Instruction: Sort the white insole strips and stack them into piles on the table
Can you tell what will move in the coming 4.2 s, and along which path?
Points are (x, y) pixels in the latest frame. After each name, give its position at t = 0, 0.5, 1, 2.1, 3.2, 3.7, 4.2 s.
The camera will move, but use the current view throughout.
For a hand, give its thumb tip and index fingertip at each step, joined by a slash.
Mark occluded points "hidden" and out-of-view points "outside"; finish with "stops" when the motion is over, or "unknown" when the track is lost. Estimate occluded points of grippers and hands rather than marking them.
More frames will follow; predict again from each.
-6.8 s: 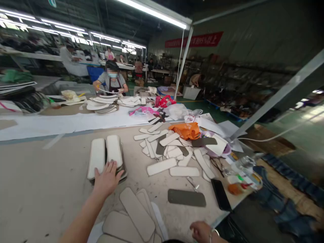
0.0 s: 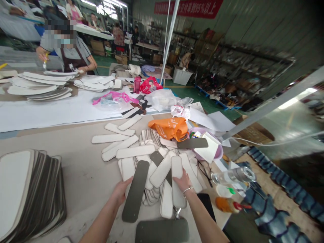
bunch of white insole strips: hidden (133, 169) (129, 179) (136, 191) (125, 220) (122, 232) (122, 231)
dark gray insole strip: (136, 191) (142, 192) (148, 185) (166, 174) stops
left hand: (135, 177)/(136, 177) (140, 175)/(140, 172) (135, 179)/(134, 177) (134, 174)/(129, 174) (114, 200)/(116, 200) (108, 206)/(115, 207) unknown
right hand: (174, 178)/(179, 169) (140, 189)/(143, 165) (150, 180)/(152, 167) (142, 179)/(146, 164) (120, 203)/(131, 192) (113, 208)/(123, 194) (108, 231)/(119, 193)

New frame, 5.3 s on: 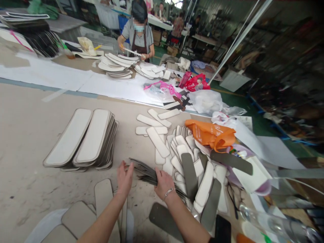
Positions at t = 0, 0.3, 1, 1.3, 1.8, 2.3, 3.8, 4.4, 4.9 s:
bunch of white insole strips: (152, 176) (151, 175) (150, 178) (155, 182) (156, 186) (151, 186) (151, 187) (130, 152) (128, 150)
left hand: (133, 165)/(128, 160) (134, 159)/(138, 161) (136, 161)/(135, 167) (134, 164)/(134, 170) (147, 171)/(145, 176) (139, 174)/(143, 173) (133, 169)/(140, 170) (119, 158)/(124, 153) unknown
right hand: (158, 186)/(156, 169) (156, 186)/(155, 169) (167, 195)/(165, 175) (174, 200)/(176, 177) (172, 198)/(178, 180) (170, 195)/(166, 181) (162, 207)/(164, 186) (128, 158)/(132, 153) unknown

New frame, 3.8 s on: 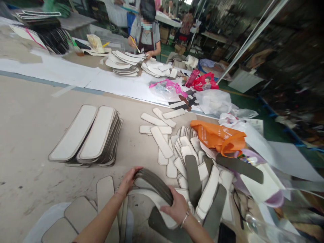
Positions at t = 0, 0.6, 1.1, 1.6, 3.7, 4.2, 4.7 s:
bunch of white insole strips: (153, 188) (132, 151) (131, 148) (129, 146) (129, 150) stops
bunch of white insole strips: hidden hidden hidden hidden (171, 162) (164, 165) (181, 158)
white insole strip: (161, 142) (161, 142) (161, 142) (161, 142) (153, 133) (163, 134) (168, 125)
left hand: (135, 169)/(142, 170) (121, 156)/(126, 152) unknown
right hand: (164, 210)/(166, 188) (131, 157)/(134, 152) unknown

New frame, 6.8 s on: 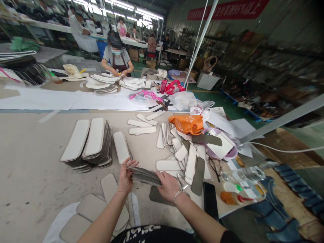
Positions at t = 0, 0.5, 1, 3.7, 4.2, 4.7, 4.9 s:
bunch of white insole strips: (145, 175) (152, 178) (158, 179) (122, 144) stops
white insole strip: (191, 162) (191, 162) (191, 162) (191, 162) (191, 162) (188, 153) (188, 152)
left hand: (125, 164)/(131, 159) (140, 169)/(143, 171) (143, 172)/(148, 176) (121, 146)/(116, 144) (139, 172)/(139, 164) (160, 186)/(159, 186) (161, 182)/(160, 183)
right hand: (160, 186)/(155, 174) (164, 187)/(162, 179) (162, 192)/(159, 181) (131, 145)/(129, 147) (179, 153)/(186, 150) (184, 163)/(188, 152) (189, 160)/(189, 150)

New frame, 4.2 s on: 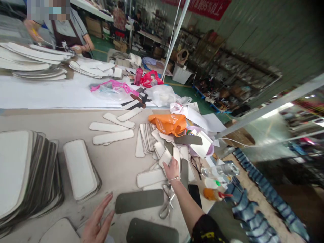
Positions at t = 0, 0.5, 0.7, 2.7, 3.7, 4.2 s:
bunch of white and gray insole strips: hidden hidden hidden (147, 198) (148, 203) (128, 173)
left hand: (113, 214)/(112, 197) (147, 227)/(145, 220) (148, 217)/(145, 213) (135, 195)/(132, 195) (140, 193)/(140, 185) (133, 177)/(133, 178)
right hand: (164, 163)/(172, 157) (170, 172)/(174, 158) (175, 168)/(174, 156) (157, 191)/(156, 188) (144, 200)/(144, 191) (141, 185)/(137, 167)

